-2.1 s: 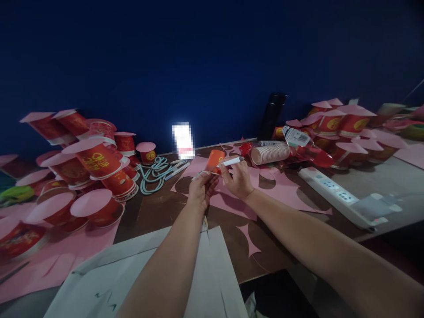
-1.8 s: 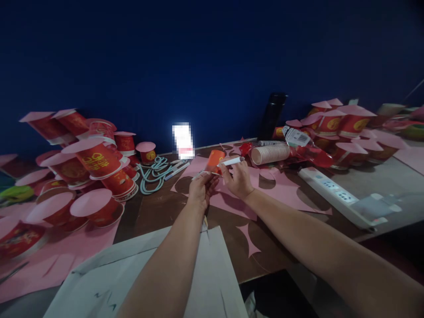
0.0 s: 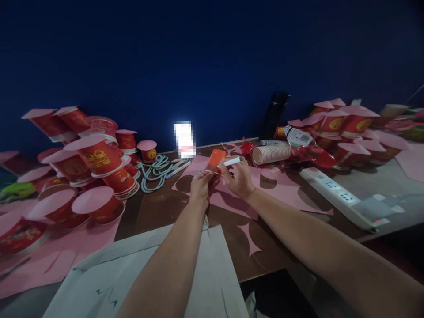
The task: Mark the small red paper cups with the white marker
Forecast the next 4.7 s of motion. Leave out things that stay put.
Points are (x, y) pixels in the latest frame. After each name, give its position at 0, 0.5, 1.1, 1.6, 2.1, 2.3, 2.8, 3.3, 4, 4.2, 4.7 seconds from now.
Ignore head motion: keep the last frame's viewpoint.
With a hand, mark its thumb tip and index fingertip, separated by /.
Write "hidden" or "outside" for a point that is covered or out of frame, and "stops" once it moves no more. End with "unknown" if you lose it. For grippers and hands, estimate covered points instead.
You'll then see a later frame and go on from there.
small red paper cup: (216, 161) (216, 160) (216, 161) (216, 161) (216, 161) (216, 161) (216, 160) (216, 160) (218, 162) (224, 164) (227, 165)
white marker: (231, 162) (230, 162) (233, 160) (233, 159) (233, 161) (231, 161) (232, 160) (233, 159) (243, 156) (244, 158) (246, 158)
left hand: (215, 172)/(213, 173) (215, 172)/(213, 173) (212, 171)/(211, 171) (211, 172)/(211, 171) (211, 172)/(210, 171) (210, 172)/(210, 171) (210, 172)/(209, 171) (210, 172)/(209, 171) (210, 172)/(210, 171) (214, 173)/(213, 172) (231, 176)/(229, 177)
right hand: (221, 165)/(221, 165) (220, 167)/(220, 169) (223, 165)/(223, 162) (223, 165)/(223, 166) (222, 166)/(222, 165) (221, 166)/(221, 167) (222, 165)/(222, 166) (223, 165)/(222, 166) (237, 153)/(233, 148) stops

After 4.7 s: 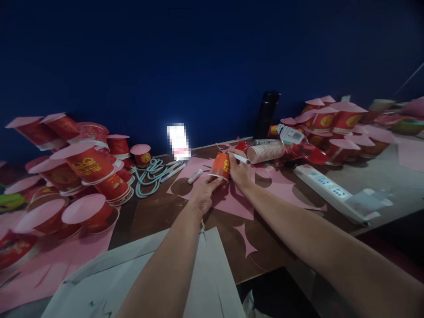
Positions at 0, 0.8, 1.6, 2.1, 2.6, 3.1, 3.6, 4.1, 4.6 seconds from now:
small red paper cup: (221, 166) (210, 161) stops
white marker: (240, 158) (226, 170) (226, 167) (226, 168) (227, 168) stops
left hand: (225, 177)/(223, 178) (215, 173)/(215, 174) (216, 175)/(217, 175) (216, 176)/(218, 176) (216, 177)/(217, 177) (216, 175)/(216, 176) stops
right hand: (232, 152)/(228, 151) (213, 169)/(212, 169) (215, 166)/(214, 167) (214, 168)/(213, 170) (214, 168)/(213, 170) (216, 166)/(214, 167) stops

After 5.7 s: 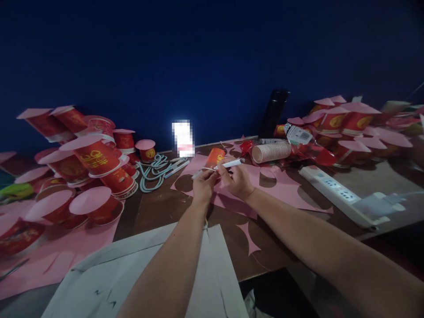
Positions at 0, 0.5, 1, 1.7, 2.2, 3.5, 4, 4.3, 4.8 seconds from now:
white marker: (230, 164) (232, 161) (231, 163) (230, 163) (230, 163) (244, 158) (242, 158) (227, 172) (228, 170)
left hand: (221, 171)/(220, 173) (221, 171)/(220, 172) (221, 172)/(221, 173) (219, 177)/(222, 179) (217, 177)/(220, 178) (221, 172)/(222, 173) (209, 167)/(208, 168) (213, 168)/(214, 170) (216, 170)/(218, 170)
right hand: (220, 165)/(218, 166) (222, 163)/(221, 162) (220, 166)/(218, 166) (217, 167)/(216, 165) (218, 166)/(217, 166) (235, 152)/(235, 150) (234, 153)/(232, 147) (217, 169)/(212, 160) (215, 170)/(212, 168)

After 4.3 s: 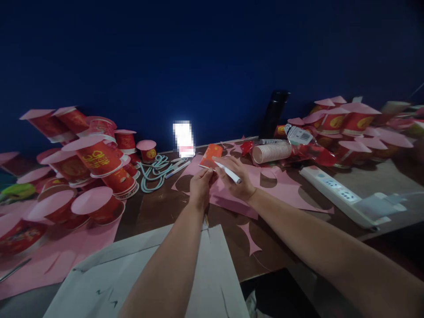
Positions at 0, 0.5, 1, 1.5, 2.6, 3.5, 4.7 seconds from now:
white marker: (229, 172) (229, 170) (229, 168) (230, 168) (231, 167) (235, 165) (237, 165)

